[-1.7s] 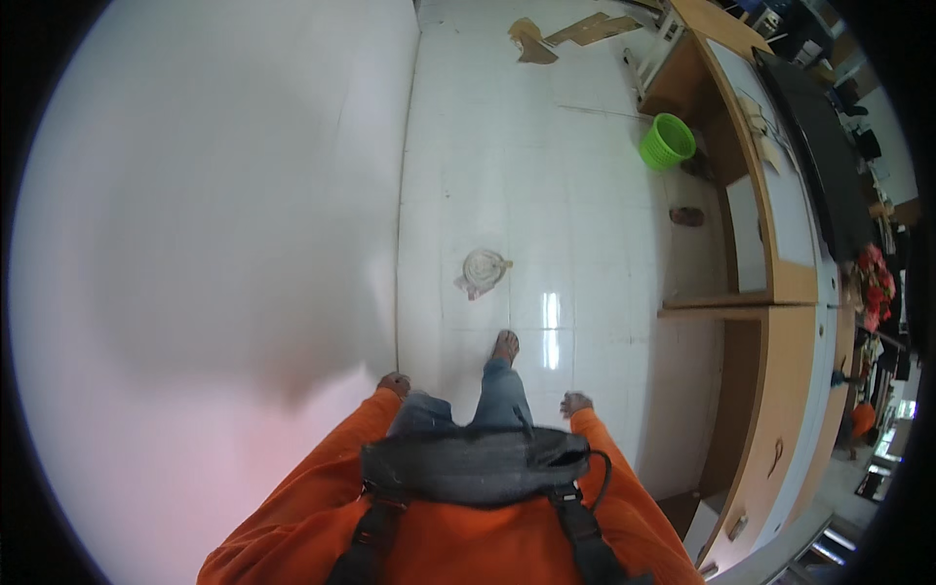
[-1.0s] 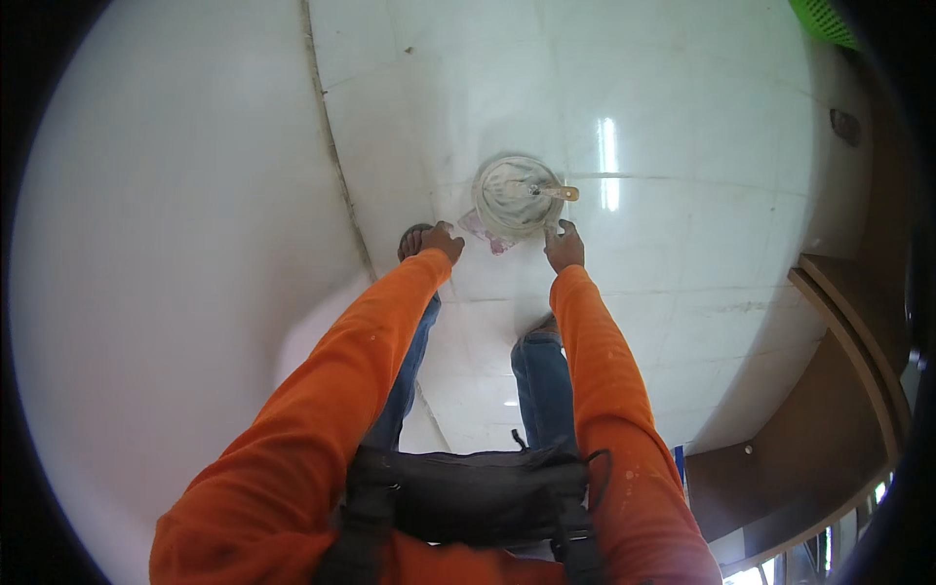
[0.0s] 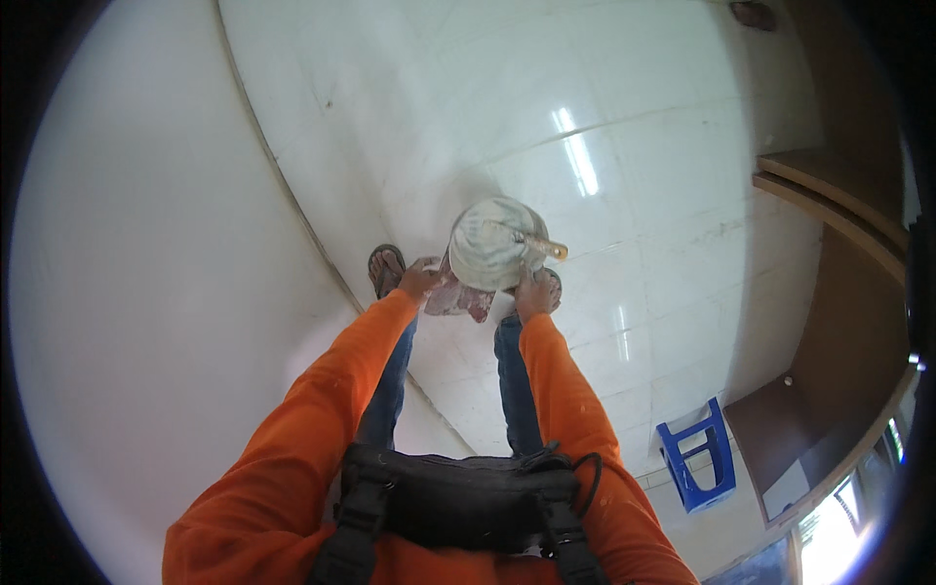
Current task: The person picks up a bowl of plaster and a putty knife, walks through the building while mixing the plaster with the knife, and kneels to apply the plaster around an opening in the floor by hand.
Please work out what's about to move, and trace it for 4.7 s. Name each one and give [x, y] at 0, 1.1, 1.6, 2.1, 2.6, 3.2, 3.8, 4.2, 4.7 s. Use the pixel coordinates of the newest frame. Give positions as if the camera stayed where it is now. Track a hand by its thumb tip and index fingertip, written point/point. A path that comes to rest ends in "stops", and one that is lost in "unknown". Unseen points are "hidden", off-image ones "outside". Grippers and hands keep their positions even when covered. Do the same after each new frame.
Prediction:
round plaster bowl: [496, 244] outside outside outside outside [640, 582] outside outside outside
wooden-handled putty knife: [540, 244] outside outside outside outside outside outside outside hidden
reddish plaster-stained sheet: [456, 292] hidden [794, 578] [758, 582] [722, 546] [703, 490] stops
right hand: [510, 261]/[521, 247] [561, 533]/[550, 522] [653, 544]/[647, 539] [684, 566]/[680, 560] [633, 575]/[632, 569] [615, 584]/[613, 576] [686, 578]/[686, 572] [675, 583]/[677, 575] outside

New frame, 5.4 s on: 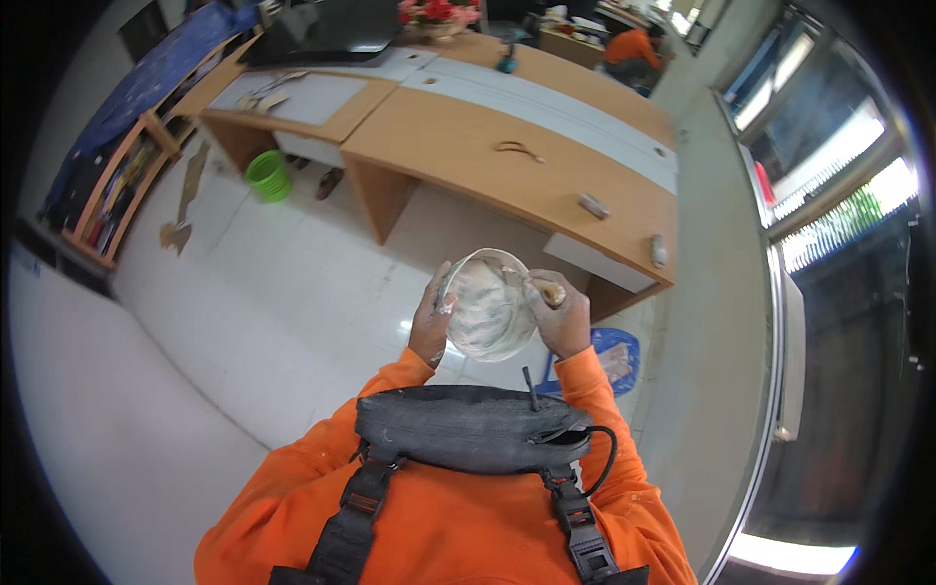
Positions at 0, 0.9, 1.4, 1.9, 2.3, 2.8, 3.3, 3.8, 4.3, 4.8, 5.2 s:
round plaster bowl: [490, 304] [279, 216] [246, 189] [176, 206] [145, 216] [128, 193] [116, 193] [99, 195] [96, 190] [104, 166] [107, 161]
wooden-handled putty knife: [532, 282] [276, 236] [241, 150] [163, 165] [131, 221] [128, 191] [122, 193] [109, 192] [108, 183] [110, 152] [106, 140]
left hand: [464, 294]/[457, 265] [245, 237]/[245, 227] [215, 206]/[216, 204] [150, 233]/[155, 225] [121, 235]/[128, 229] [110, 207]/[115, 208] [102, 204]/[106, 202] [89, 202]/[93, 198] [87, 198]/[88, 196] [93, 173]/[96, 173] [99, 159]/[104, 157]
right hand: [537, 284]/[542, 274] [275, 232]/[271, 224] [234, 163]/[233, 164] [159, 170]/[161, 169] [133, 221]/[127, 226] [129, 192]/[125, 197] [122, 194]/[118, 199] [110, 194]/[105, 199] [107, 185]/[105, 186] [109, 157]/[106, 157] [106, 143]/[104, 145]

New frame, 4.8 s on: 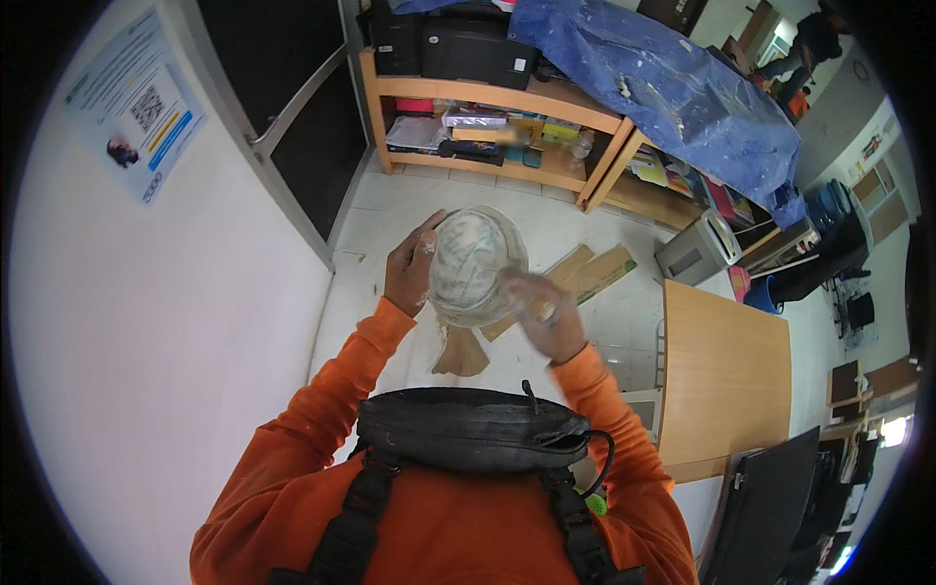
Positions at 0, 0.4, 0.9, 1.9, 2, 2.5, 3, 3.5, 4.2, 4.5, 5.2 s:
round plaster bowl: [477, 266] [502, 225] [509, 140] [706, 153] [721, 155] [740, 141] [745, 146] [789, 190] [820, 242] [830, 243] [836, 245]
wooden-handled putty knife: [526, 297] [562, 192] [549, 175] [692, 193] [722, 205] [726, 170] [754, 179] [791, 221] [808, 260] [834, 267] [842, 267]
left hand: [432, 234]/[444, 219] [493, 172]/[509, 177] [507, 104]/[520, 113] [692, 124]/[694, 125] [708, 129]/[710, 130] [723, 117]/[727, 119] [734, 123]/[739, 128] [783, 163]/[786, 170] [819, 216]/[821, 224] [827, 223]/[829, 228] [830, 227]/[830, 227]
right hand: [510, 311]/[505, 290] [555, 205]/[544, 192] [552, 183]/[551, 179] [698, 201]/[697, 199] [724, 205]/[723, 204] [728, 174]/[729, 177] [751, 181]/[754, 181] [789, 224]/[791, 224] [807, 263]/[809, 265] [831, 268]/[834, 268] [842, 269]/[842, 269]

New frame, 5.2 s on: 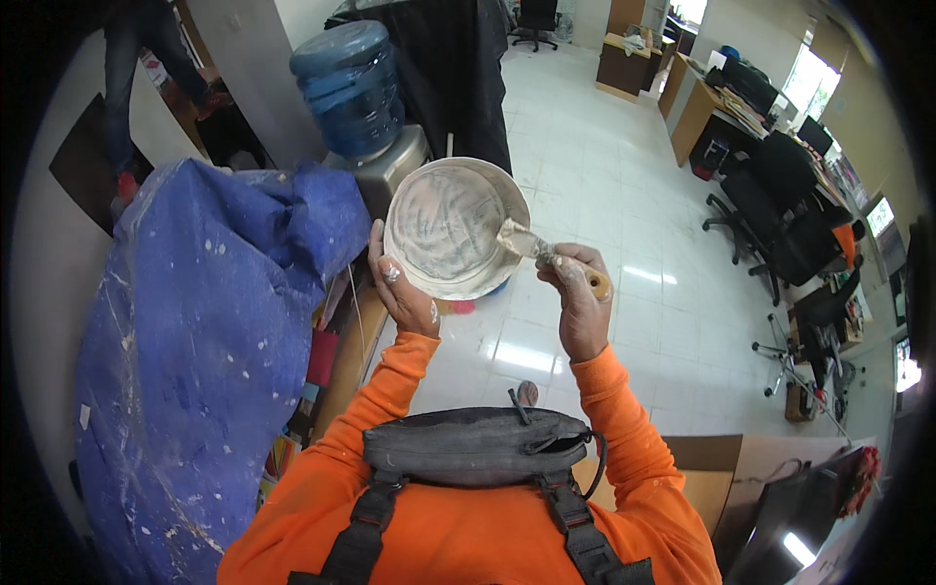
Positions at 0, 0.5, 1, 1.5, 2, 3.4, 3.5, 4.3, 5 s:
round plaster bowl: [456, 228] [569, 164] [604, 124] [620, 86] [633, 74] [558, 5] [555, 2] outside outside
wooden-handled putty knife: [550, 257] [619, 176] [646, 138] [652, 99] [651, 68] [576, 15] [572, 13] outside outside
left hand: [383, 257]/[385, 222] [508, 138]/[532, 144] [580, 104]/[585, 114] [605, 71]/[607, 82] [620, 61]/[619, 70] [552, 2]/[548, 7] outside/[544, 4] outside outside
right hand: [556, 264]/[553, 253] [629, 178]/[620, 173] [647, 146]/[645, 138] [651, 101]/[651, 98] [650, 73]/[647, 68] [576, 16]/[575, 14] [573, 14]/[572, 13] outside outside

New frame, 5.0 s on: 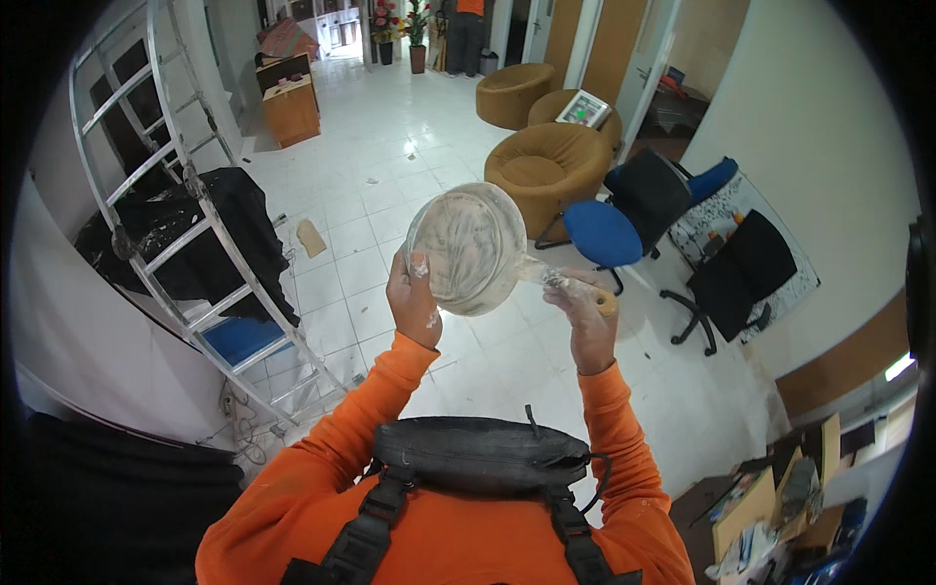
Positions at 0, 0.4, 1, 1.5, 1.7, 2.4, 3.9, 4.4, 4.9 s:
round plaster bowl: [467, 249] [463, 234] [411, 174] [407, 149] [410, 139] [389, 109] [371, 80] [362, 66] [360, 64]
wooden-handled putty knife: [563, 284] [509, 182] [440, 98] [423, 66] [410, 58] [389, 42] [363, 29] stops
left hand: [420, 253]/[429, 240] [445, 196]/[430, 184] [365, 118]/[382, 118] [376, 88]/[384, 89] [382, 76]/[383, 79] [363, 57]/[366, 60] [350, 39]/[354, 40] [349, 31]/[353, 32] [349, 35]/[346, 36]
right hand: [573, 284]/[564, 273] [515, 177]/[510, 178] [445, 94]/[443, 95] [425, 62]/[426, 65] [407, 56]/[409, 58] [387, 40]/[388, 42] [362, 27]/[363, 29] stops

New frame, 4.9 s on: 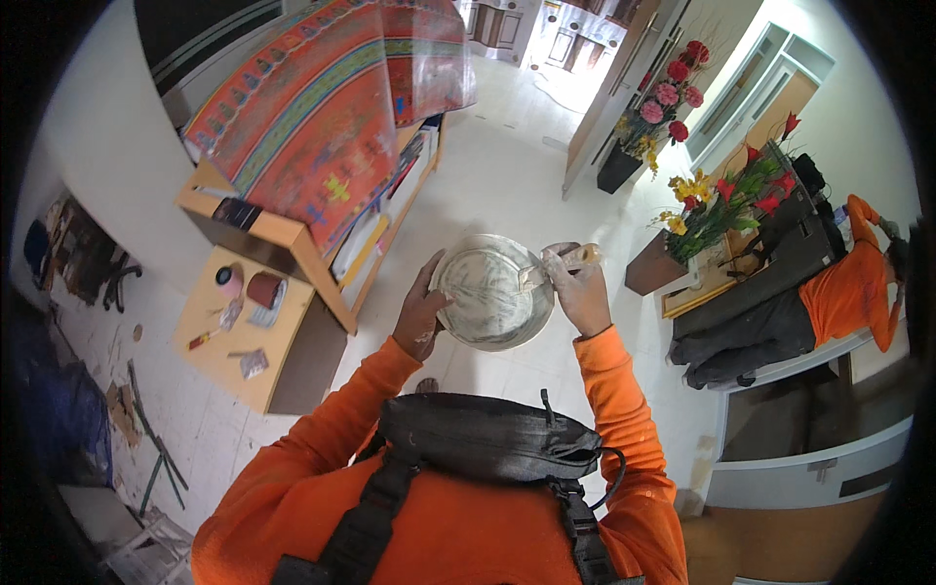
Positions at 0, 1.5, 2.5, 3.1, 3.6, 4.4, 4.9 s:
round plaster bowl: [491, 292] [531, 139] [505, 45] [472, 67] stops
wooden-handled putty knife: [557, 265] [560, 52] [532, 9] [532, 36] [515, 65] [516, 92] [476, 178]
left hand: [449, 297]/[449, 254] [528, 73]/[531, 62] [528, 25]/[530, 28] [489, 68]/[487, 72] [485, 134]/[485, 138] [512, 163]/[512, 168] [514, 166]/[512, 167]
right hand: [553, 255]/[551, 259] [558, 48]/[559, 53] [527, 9]/[527, 12] [535, 32]/[534, 34] [515, 62]/[515, 65] [516, 89]/[514, 90] [477, 180]/[470, 184]

